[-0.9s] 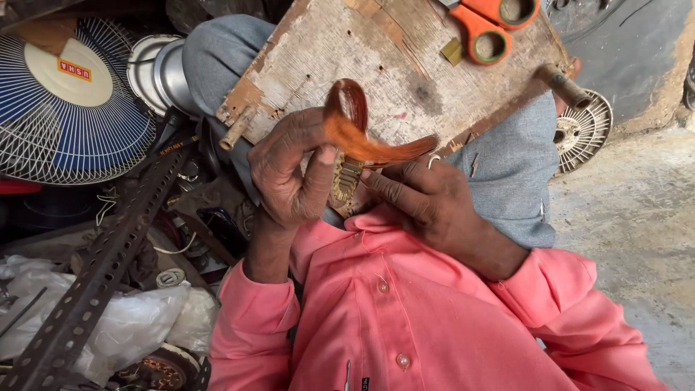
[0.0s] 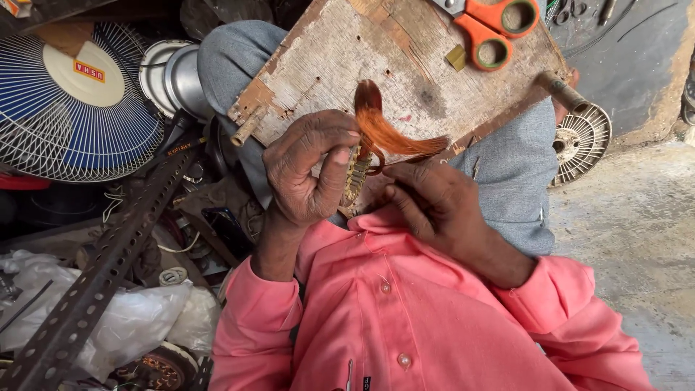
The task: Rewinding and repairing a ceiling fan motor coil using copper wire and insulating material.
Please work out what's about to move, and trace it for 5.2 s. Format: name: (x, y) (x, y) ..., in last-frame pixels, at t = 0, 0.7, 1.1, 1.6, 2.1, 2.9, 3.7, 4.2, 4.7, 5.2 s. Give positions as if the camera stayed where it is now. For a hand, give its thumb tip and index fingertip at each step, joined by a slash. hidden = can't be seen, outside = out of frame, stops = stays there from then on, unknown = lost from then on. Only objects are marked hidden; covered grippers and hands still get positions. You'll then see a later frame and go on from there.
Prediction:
round slotted metal fan stator: (355, 174) (353, 175) (349, 173) (355, 179) (356, 165) (354, 164) (335, 183) (359, 170) (363, 147) (360, 135)
copper wire coil: (382, 128) (434, 130) (422, 122) (421, 133) (419, 120) (424, 118) (438, 108) (427, 95) (426, 83) (411, 63)
left hand: (344, 144)/(348, 134) (363, 159)/(360, 150) (368, 170)/(342, 136) outside unknown
right hand: (390, 195)/(390, 171) (352, 227)/(364, 194) (352, 223)/(358, 189) (353, 215)/(354, 194) (354, 204)/(357, 183) (350, 203)/(349, 186) (359, 206)/(364, 194) (359, 202)/(357, 177) (406, 190)/(392, 161) (410, 173)/(400, 159)

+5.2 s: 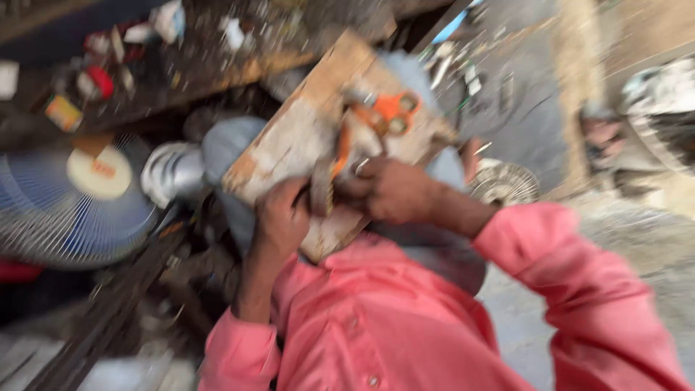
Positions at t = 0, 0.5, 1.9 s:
right hand: (364, 212)/(355, 203) (354, 219)/(333, 203) (357, 185)/(337, 159)

